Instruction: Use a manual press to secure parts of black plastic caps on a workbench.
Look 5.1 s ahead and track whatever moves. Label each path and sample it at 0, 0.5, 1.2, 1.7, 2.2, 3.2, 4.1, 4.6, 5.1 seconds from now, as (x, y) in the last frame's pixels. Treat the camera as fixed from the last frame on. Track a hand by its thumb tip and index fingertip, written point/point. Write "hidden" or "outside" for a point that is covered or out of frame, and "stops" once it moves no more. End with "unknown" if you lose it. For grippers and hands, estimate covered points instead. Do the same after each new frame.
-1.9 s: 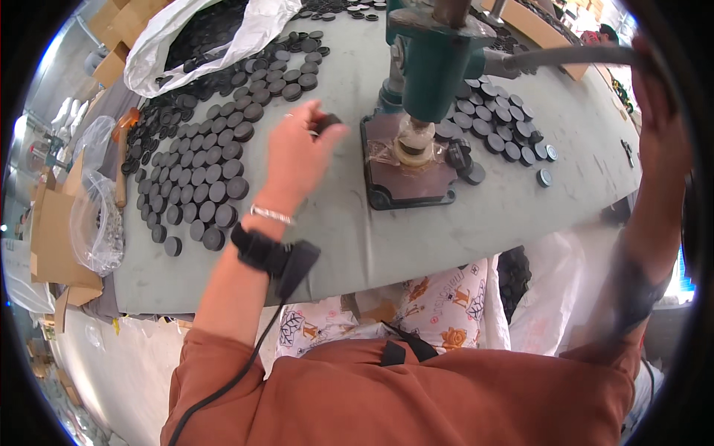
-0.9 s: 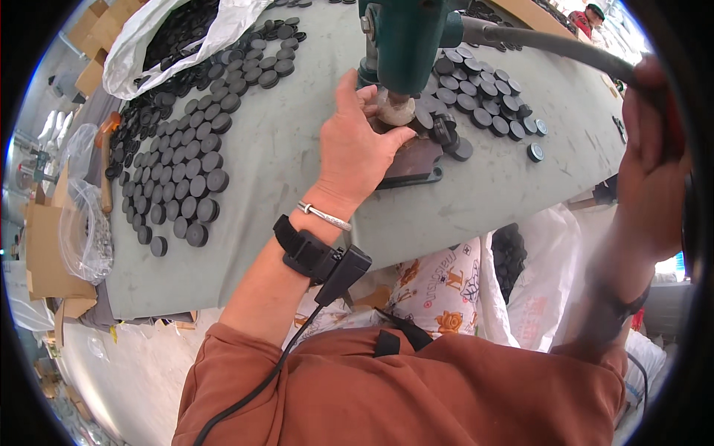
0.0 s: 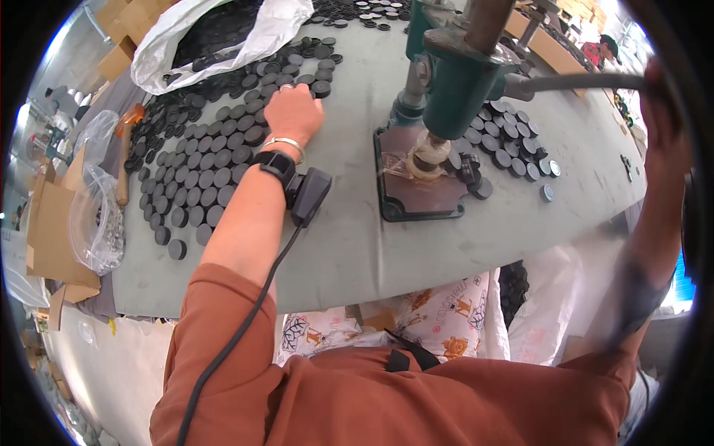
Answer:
metal press lever with red knob: hidden hidden (572, 152) (555, 196) (559, 189) (561, 188) hidden hidden (592, 107)
black plastic cap: hidden (421, 157) (404, 154) (429, 164) (429, 164) (429, 164) (429, 164) hidden hidden
black plastic cap: hidden hidden hidden hidden hidden (350, 182) (388, 174) (424, 162) (426, 157)
left hand: (321, 102)/(302, 93) (422, 170)/(406, 119) (424, 167)/(394, 114) (351, 72)/(338, 50) (341, 149)/(330, 117) (330, 177)/(333, 141) (392, 190)/(379, 167) (433, 172)/(407, 159) (440, 167)/(412, 147)

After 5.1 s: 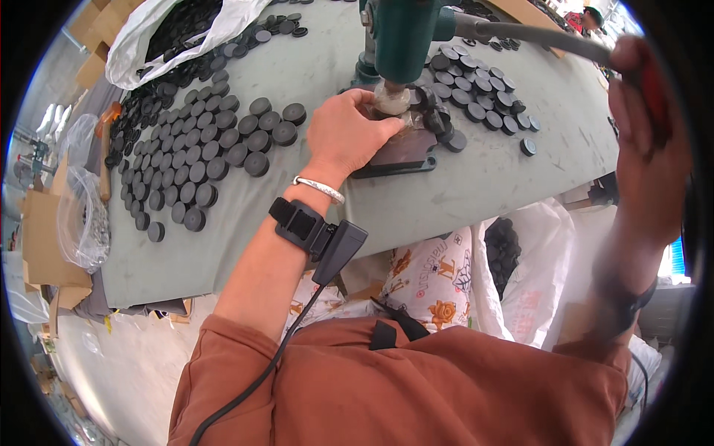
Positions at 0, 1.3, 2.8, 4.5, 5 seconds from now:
metal press lever with red knob: (552, 39) (545, 31) (556, 51) (548, 52) (537, 69)
black plastic cap: (257, 164) (364, 121) hidden hidden hidden
black plastic cap: (295, 114) (295, 114) (373, 120) (383, 115) hidden
black plastic cap: (284, 134) (284, 134) (284, 134) (264, 120) (365, 117)
left hand: (400, 123)/(371, 107) (377, 131)/(350, 97) (386, 129)/(358, 83) (300, 141)/(289, 124) (375, 131)/(346, 88)

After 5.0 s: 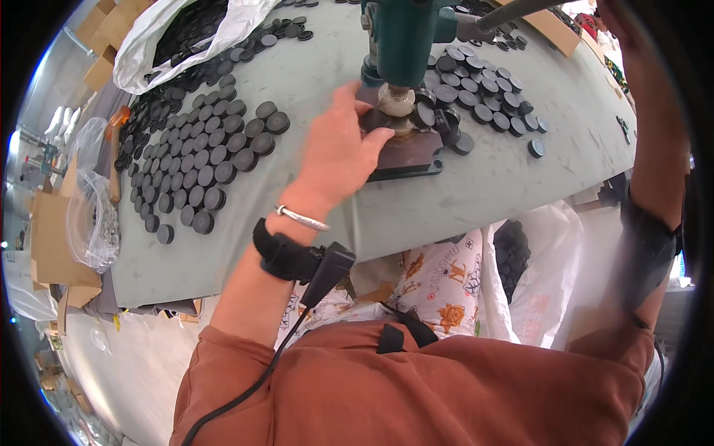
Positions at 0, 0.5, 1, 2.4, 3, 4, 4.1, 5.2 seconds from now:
metal press lever with red knob: (548, 71) (536, 89) (525, 107) (542, 73) (536, 81) (540, 83) (532, 96) hidden
black plastic cap: (376, 120) (389, 117) (392, 121) hidden hidden hidden hidden hidden
black plastic cap: (278, 123) (278, 123) (284, 121) (377, 117) (385, 120) hidden hidden hidden
black plastic cap: (262, 144) (262, 144) (262, 144) (262, 144) (259, 126) (392, 120) (392, 120) hidden
black plastic cap: (254, 128) (254, 128) (254, 128) (254, 128) (254, 128) (254, 128) (254, 128) (390, 118)
left hand: (387, 134)/(358, 91) (410, 125)/(361, 78) (296, 129)/(279, 111) (401, 127)/(354, 80) (283, 145)/(262, 133) (396, 132)/(349, 84) (392, 135)/(345, 85) (415, 126)/(368, 77)

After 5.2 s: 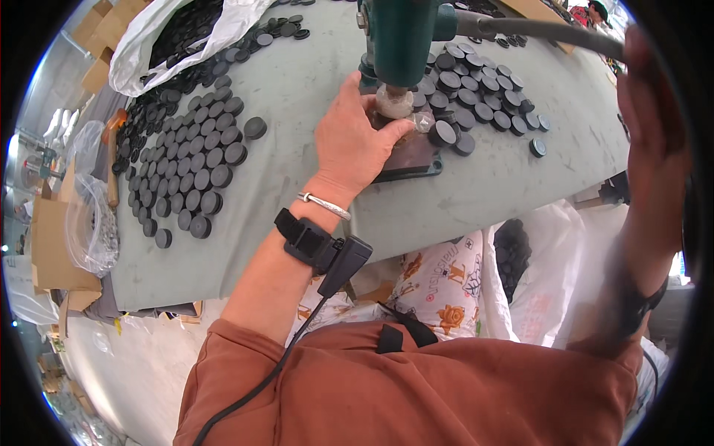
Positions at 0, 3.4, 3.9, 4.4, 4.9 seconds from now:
metal press lever with red knob: hidden (571, 39) (530, 109) hidden hidden
black plastic cap: (255, 128) (390, 119) (392, 121) hidden hidden
black plastic cap: (231, 136) (231, 136) (290, 129) (354, 127) (386, 121)
left hand: (409, 125)/(361, 76) (398, 125)/(363, 81) (282, 134)/(261, 117) (360, 139)/(336, 101) (400, 124)/(378, 89)

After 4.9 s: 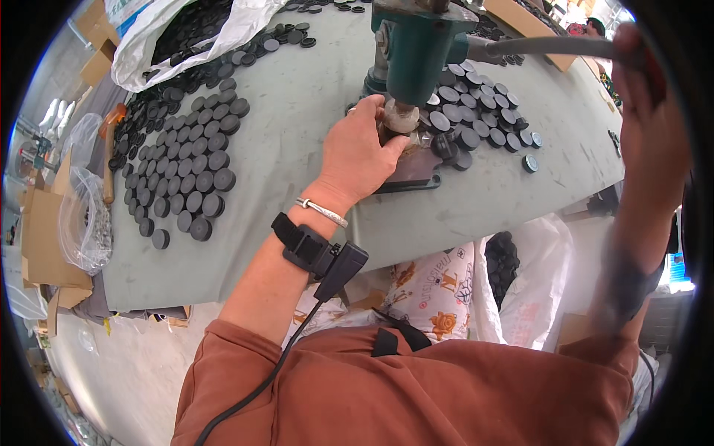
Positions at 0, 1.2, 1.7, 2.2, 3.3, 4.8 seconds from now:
metal press lever with red knob: hidden hidden hidden (560, 38) (568, 112) (562, 74)
black plastic cap: (224, 180) (293, 149) (376, 141) (394, 131) hidden hidden
black plastic cap: (213, 205) (213, 205) (213, 205) (213, 205) (209, 204) (374, 130)
left hand: (403, 138)/(383, 103) (294, 161)/(285, 145) (395, 155)/(358, 108) (416, 141)/(369, 92) (206, 238)/(197, 208) (395, 143)/(357, 96)

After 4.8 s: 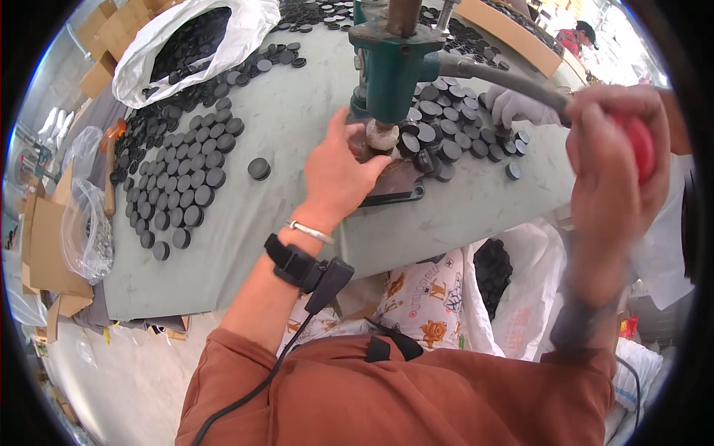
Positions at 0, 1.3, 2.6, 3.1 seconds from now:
metal press lever with red knob: (524, 86) (520, 33) hidden hidden
black plastic cap: (259, 168) (377, 151) (387, 150) hidden
black plastic cap: (215, 177) (215, 177) (335, 167) (373, 153)
left hand: (383, 159)/(347, 116) (391, 158)/(356, 113) (332, 178)/(329, 155) (375, 162)/(354, 122)
right hand: (596, 113)/(600, 99) (597, 10)/(579, 16) unknown

